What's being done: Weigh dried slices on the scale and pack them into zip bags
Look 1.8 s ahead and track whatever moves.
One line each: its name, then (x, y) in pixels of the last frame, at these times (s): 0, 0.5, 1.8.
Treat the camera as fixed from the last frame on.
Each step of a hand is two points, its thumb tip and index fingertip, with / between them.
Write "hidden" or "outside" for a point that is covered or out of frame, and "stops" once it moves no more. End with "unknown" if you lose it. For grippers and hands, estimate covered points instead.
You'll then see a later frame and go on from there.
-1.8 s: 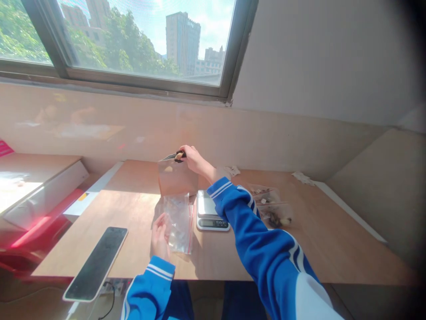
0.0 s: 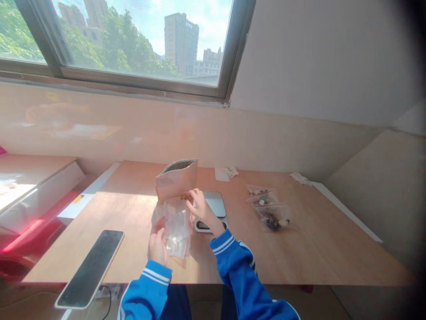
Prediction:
dark dried slice: (186, 197) (182, 181) hidden
right hand: (190, 199)/(185, 194) (189, 181)/(182, 182) (192, 165)/(188, 167)

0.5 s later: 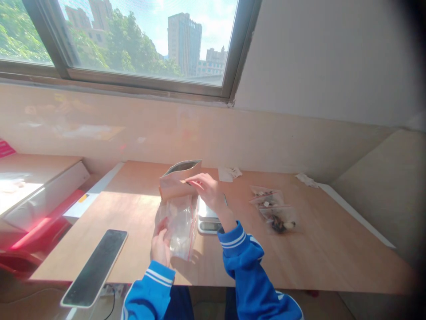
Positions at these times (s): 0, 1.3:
right hand: (192, 182)/(186, 183) (196, 165)/(191, 168)

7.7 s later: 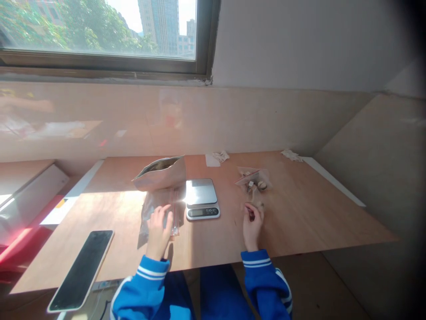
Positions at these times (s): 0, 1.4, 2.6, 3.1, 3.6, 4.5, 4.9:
clear zip bag: (256, 204) (189, 228) (192, 232) (187, 229) (177, 212) (176, 217) (176, 215)
handful of dried slices: (257, 208) (191, 215) (189, 238) (183, 224) (174, 217) stops
right hand: (246, 207)/(244, 205) (188, 230)/(186, 235) (209, 228)/(216, 237) (209, 212)/(205, 225) (197, 211)/(199, 208) (176, 207)/(174, 203) (176, 212)/(177, 199)

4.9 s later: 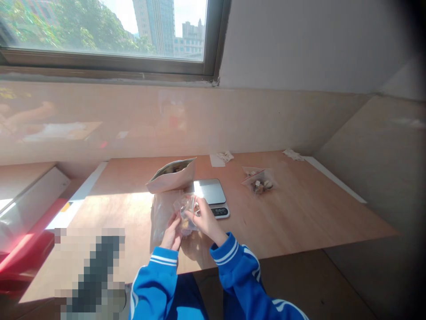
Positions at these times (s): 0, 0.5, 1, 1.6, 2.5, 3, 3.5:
clear zip bag: (187, 216) (187, 215) (186, 219) (185, 213) (183, 210) stops
handful of dried slices: (188, 217) (191, 215) (191, 212) (193, 212) (178, 158) (184, 159) (178, 171)
right hand: (188, 212)/(188, 199) (191, 213)/(188, 206) (184, 218)/(191, 205) (186, 216)/(188, 208) (173, 161)/(172, 155) (178, 163)/(178, 157) (175, 173)/(169, 167)

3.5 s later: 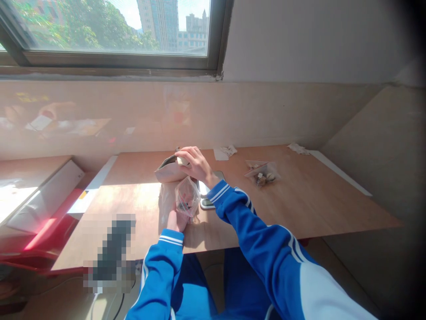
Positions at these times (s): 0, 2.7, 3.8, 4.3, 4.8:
brown kraft paper pouch: (174, 170) (174, 179) (186, 181) stops
clear zip bag: (188, 197) (188, 205) (188, 205) (187, 207) (186, 209)
pale round dried slice: hidden (193, 242) (221, 299) (220, 289) (199, 192)
right hand: (180, 163)/(175, 157) (178, 178)/(178, 175) (216, 290)/(214, 286) (219, 284)/(219, 280) (209, 196)/(203, 187)

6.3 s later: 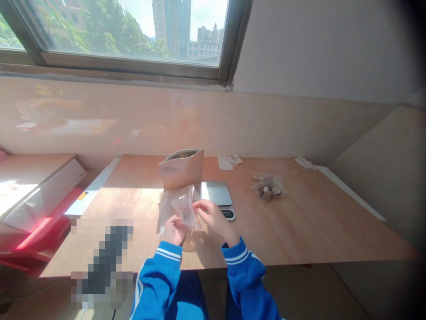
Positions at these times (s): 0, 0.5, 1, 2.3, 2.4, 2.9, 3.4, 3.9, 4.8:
brown kraft paper pouch: (182, 169) (182, 169) (182, 169) (182, 169) (182, 169) (180, 179) (178, 184) (178, 186) (182, 169)
dark dried slice: hidden hidden hidden (194, 157) (194, 156) (190, 160) (187, 168) (188, 180) hidden
right hand: (199, 209)/(192, 210) (191, 217)/(189, 207) (194, 221)/(195, 208) (197, 162)/(193, 149) (197, 162)/(192, 149) (190, 167)/(190, 155) (187, 176)/(186, 165) (189, 186)/(182, 177) (218, 159)/(211, 156)

